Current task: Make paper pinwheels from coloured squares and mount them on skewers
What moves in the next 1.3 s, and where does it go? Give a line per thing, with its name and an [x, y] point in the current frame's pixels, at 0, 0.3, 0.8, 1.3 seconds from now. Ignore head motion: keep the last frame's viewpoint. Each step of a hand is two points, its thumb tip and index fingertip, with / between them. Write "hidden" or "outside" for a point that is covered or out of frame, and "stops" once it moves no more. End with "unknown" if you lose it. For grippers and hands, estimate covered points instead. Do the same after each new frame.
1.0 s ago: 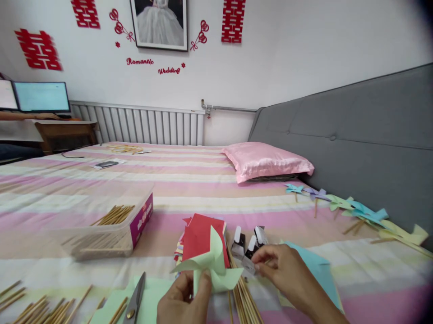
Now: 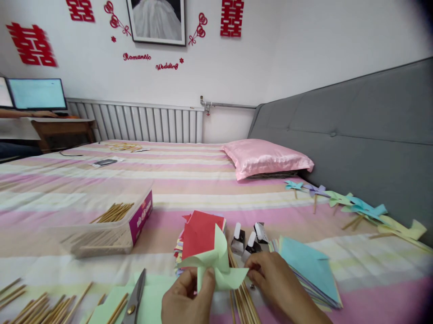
right hand: [258, 274]/[246, 280] [268, 287]/[251, 287] [269, 292]/[253, 294] [264, 294]/[251, 298]

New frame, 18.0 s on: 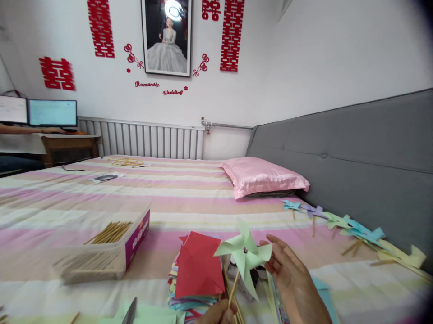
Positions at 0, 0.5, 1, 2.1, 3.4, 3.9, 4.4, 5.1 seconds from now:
light green paper pinwheel: hidden [239, 248] [231, 240] [249, 311] [260, 292] [258, 290] [256, 286] [256, 286]
wooden skewer: hidden hidden [229, 287] outside outside outside outside outside
right hand: [273, 243]/[269, 237] [252, 260]/[253, 257] [268, 250]/[262, 255] outside outside outside outside outside

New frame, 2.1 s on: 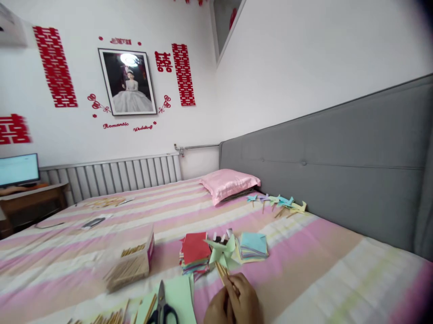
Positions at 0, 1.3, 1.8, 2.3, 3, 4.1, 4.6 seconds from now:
right hand: [229, 280]/[224, 284] [230, 282]/[229, 286] [231, 281]/[230, 273] [228, 283]/[227, 281] [230, 281]/[228, 292] stops

